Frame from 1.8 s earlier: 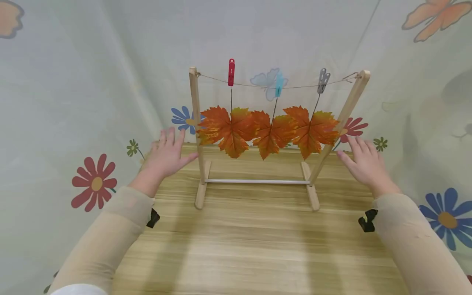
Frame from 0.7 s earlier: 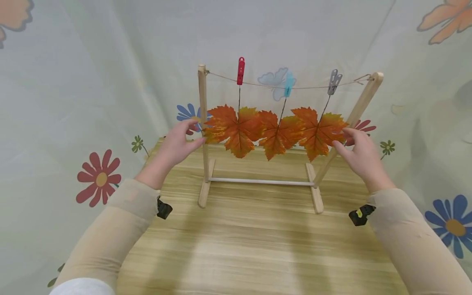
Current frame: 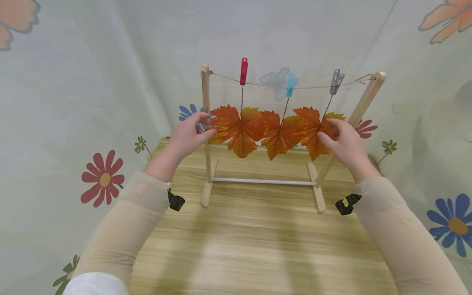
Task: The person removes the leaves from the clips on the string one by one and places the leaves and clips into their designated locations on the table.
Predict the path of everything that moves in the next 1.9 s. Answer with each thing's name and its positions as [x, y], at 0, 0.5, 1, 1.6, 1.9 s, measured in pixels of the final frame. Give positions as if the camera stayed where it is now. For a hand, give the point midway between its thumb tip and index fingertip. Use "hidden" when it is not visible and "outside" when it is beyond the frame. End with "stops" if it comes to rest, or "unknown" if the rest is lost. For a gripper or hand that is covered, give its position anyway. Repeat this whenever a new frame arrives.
left hand: [208, 124] [218, 121] [224, 113] [232, 105] [234, 102]
right hand: [313, 126] [303, 121] [295, 115] [284, 108] [279, 100]

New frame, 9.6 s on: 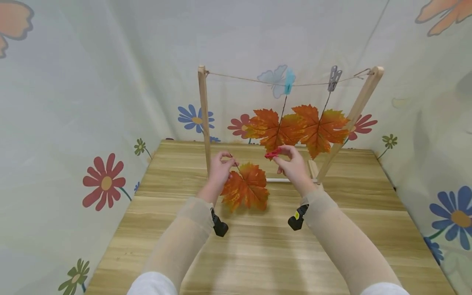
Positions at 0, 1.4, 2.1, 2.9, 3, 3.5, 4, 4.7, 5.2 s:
orange maple leaf: [246, 187] [244, 206] stops
red clothespin: [273, 153] [285, 175] [295, 187] [301, 197] [301, 198] stops
left hand: [227, 157] [218, 182] [214, 185] [212, 186] [212, 186] [211, 185] [209, 188] [208, 184] [214, 178]
right hand: [269, 152] [283, 174] [291, 186] [296, 197] [296, 198] [299, 200] [298, 202] [299, 200] [301, 193]

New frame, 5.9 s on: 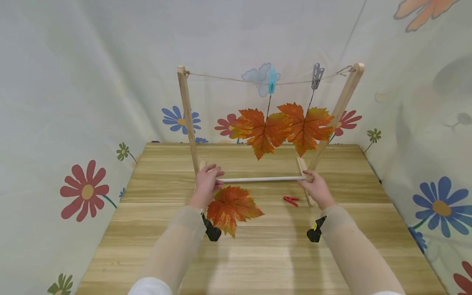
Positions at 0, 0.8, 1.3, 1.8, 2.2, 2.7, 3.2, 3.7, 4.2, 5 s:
left hand: [212, 165] [214, 146] [216, 136] [220, 128] [220, 121] [227, 115] [233, 110] [242, 106] [251, 102] [265, 101]
right hand: [292, 174] [303, 155] [311, 149] [321, 137] [322, 127] [319, 119] [312, 112] [302, 108] [291, 95] [274, 79]

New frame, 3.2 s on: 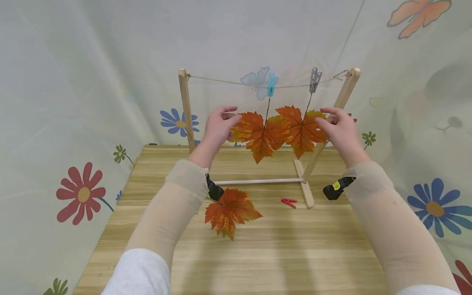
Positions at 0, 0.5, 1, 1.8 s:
left hand: [233, 113] [241, 108] [251, 104] [264, 104]
right hand: [310, 115] [300, 110] [290, 98] [273, 82]

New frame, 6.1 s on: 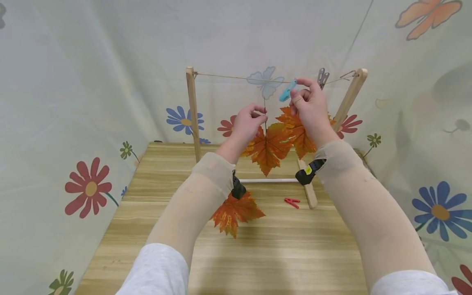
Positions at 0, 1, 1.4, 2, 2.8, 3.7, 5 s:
orange maple leaf: [267, 147] [264, 148] [262, 151] [258, 163] [251, 175] [245, 187] [231, 200]
light blue clothespin: [288, 91] [284, 111] [286, 119] [289, 139] [290, 155] [292, 170] [294, 191]
left hand: [260, 115] [253, 116] [248, 120] [240, 132] [230, 147] [219, 159] [197, 178]
right hand: [285, 87] [282, 106] [284, 116] [288, 136] [288, 154] [289, 168] [291, 190]

